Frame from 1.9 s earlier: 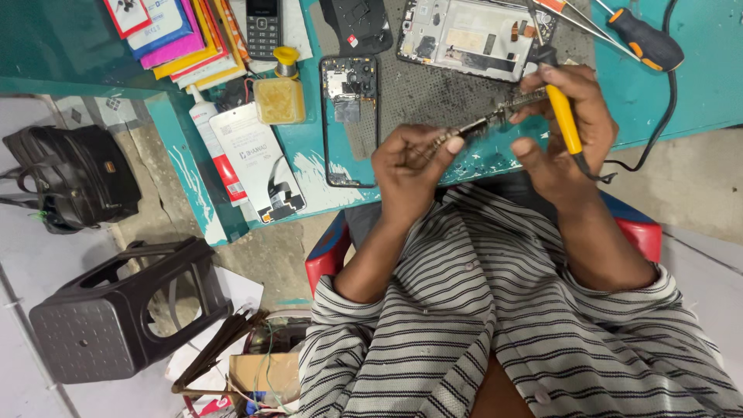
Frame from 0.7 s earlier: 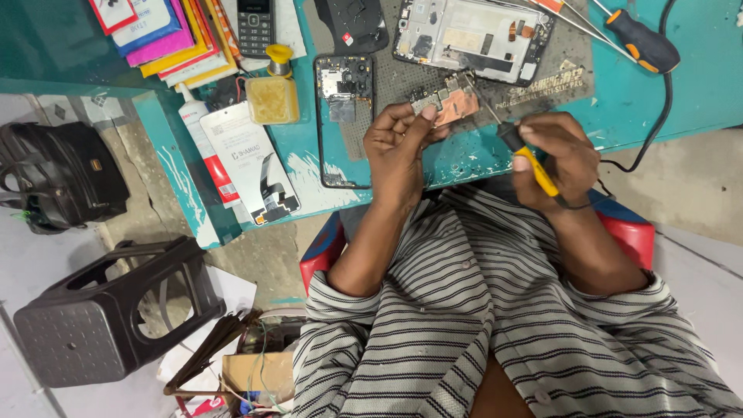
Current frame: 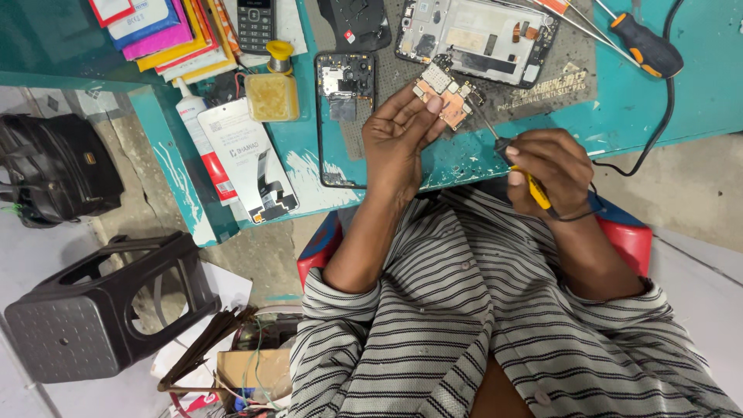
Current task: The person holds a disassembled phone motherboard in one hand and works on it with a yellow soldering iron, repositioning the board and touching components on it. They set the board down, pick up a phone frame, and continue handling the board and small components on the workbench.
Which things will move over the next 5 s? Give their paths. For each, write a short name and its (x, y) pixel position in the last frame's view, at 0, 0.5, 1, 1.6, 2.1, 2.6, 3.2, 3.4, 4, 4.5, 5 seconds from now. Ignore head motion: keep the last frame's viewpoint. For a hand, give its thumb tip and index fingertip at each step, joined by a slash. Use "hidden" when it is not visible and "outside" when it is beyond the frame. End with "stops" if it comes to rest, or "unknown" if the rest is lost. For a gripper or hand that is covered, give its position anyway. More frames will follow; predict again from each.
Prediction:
yellow soldering iron: (519, 166) (513, 166) (512, 167) (511, 166) (512, 167) (513, 160) (507, 154) stops
right hand: (510, 164)/(512, 152) (507, 158)/(505, 152) (504, 158)/(502, 153) (501, 160)/(500, 152) (502, 161)/(500, 155) (502, 157)/(507, 148) (495, 150)/(497, 141) (496, 155)/(494, 144) stops

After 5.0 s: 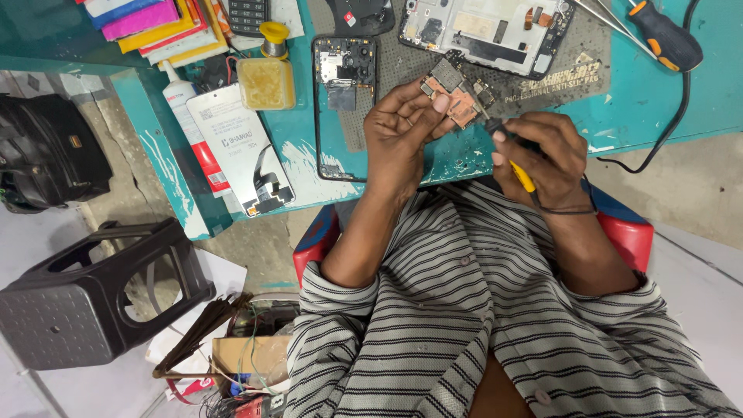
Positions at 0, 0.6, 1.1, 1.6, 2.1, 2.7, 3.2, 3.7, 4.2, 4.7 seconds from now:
phone motherboard with copper foil: (455, 89) (455, 91) (451, 88) (449, 88) (453, 86) (446, 96) (452, 91) (451, 72) (460, 73) (462, 76)
yellow soldering iron: (507, 150) (505, 152) (509, 152) (511, 148) (511, 153) (561, 142) (557, 143) (509, 146) stops
left hand: (437, 103)/(433, 83) (437, 104)/(434, 84) (433, 102)/(429, 82) (433, 102)/(427, 81) (433, 100)/(427, 75) (454, 114)/(429, 52) (442, 110)/(423, 56) (429, 96)/(422, 68) (438, 103)/(432, 74) (439, 107)/(431, 79)
right hand: (493, 147)/(495, 140) (492, 148)/(492, 142) (496, 146)/(496, 139) (501, 145)/(504, 132) (497, 152)/(502, 141) (552, 148)/(566, 124) (549, 147)/(562, 122) (498, 146)/(503, 131) (495, 144)/(499, 131) (499, 140)/(505, 129)

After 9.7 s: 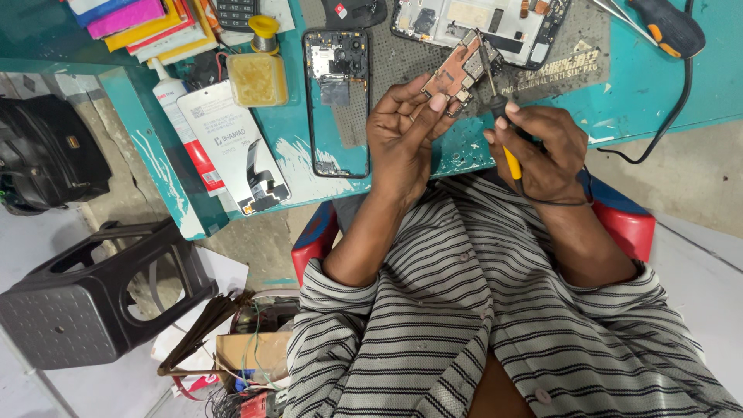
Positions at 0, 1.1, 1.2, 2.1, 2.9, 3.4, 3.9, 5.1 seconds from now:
phone motherboard with copper foil: (457, 71) (430, 84) (428, 73) (430, 69) (435, 72) stops
yellow soldering iron: (505, 132) (580, 125) (576, 125) (538, 139) (523, 142) (522, 142) (521, 142) (515, 145)
left hand: (437, 102)/(430, 81) (411, 90)/(402, 60) (416, 86)/(405, 58) (445, 97)/(400, 45) (443, 103)/(422, 72) (446, 104)/(427, 73) (446, 104)/(428, 74) (443, 101)/(425, 67)
right hand: (488, 129)/(495, 127) (569, 139)/(590, 112) (564, 138)/(585, 114) (526, 144)/(540, 124) (514, 141)/(523, 125) (513, 139)/(523, 129) (512, 140)/(522, 130) (495, 145)/(509, 138)

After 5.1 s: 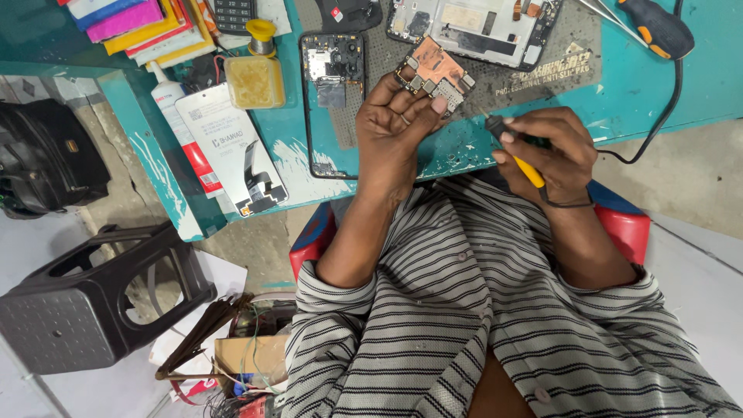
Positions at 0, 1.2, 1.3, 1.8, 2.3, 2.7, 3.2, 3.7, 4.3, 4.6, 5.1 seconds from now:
phone motherboard with copper foil: (435, 73) (435, 72) (435, 72) (440, 76) (425, 84) (455, 73) (471, 89) (466, 90) (456, 93) (458, 98) (460, 103)
yellow soldering iron: (511, 146) (511, 143) (510, 143) (516, 138) (540, 132) (540, 138) (512, 150) (514, 149) (512, 144) (516, 144) (511, 150)
left hand: (439, 103)/(421, 70) (439, 103)/(425, 68) (441, 100)/(422, 67) (447, 104)/(428, 68) (449, 106)/(408, 52) (450, 109)/(434, 66) (470, 121)/(441, 55) (461, 119)/(445, 93) (447, 112)/(436, 125) (448, 116)/(438, 131) (447, 124)/(446, 122)
right hand: (491, 146)/(505, 139) (492, 143)/(505, 137) (491, 144)/(502, 137) (497, 137)/(511, 132) (525, 138)/(543, 123) (523, 145)/(541, 128) (495, 149)/(511, 138) (499, 144)/(511, 136) (497, 145)/(509, 134) (504, 143)/(516, 132) (496, 148)/(509, 141)

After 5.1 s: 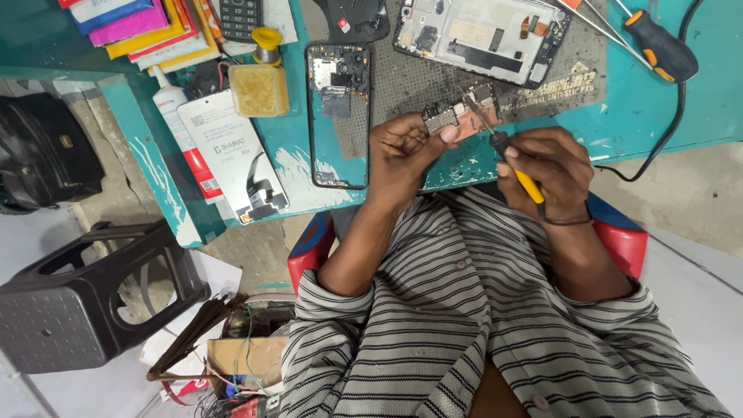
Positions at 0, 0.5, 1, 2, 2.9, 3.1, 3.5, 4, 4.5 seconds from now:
right hand: (497, 159)/(511, 154) (500, 160)/(510, 156) (500, 160)/(513, 156) (503, 160)/(515, 147) (488, 165)/(499, 161) (486, 166)/(496, 161) (494, 161)/(504, 153) (483, 166)/(493, 161) (488, 164)/(497, 160)

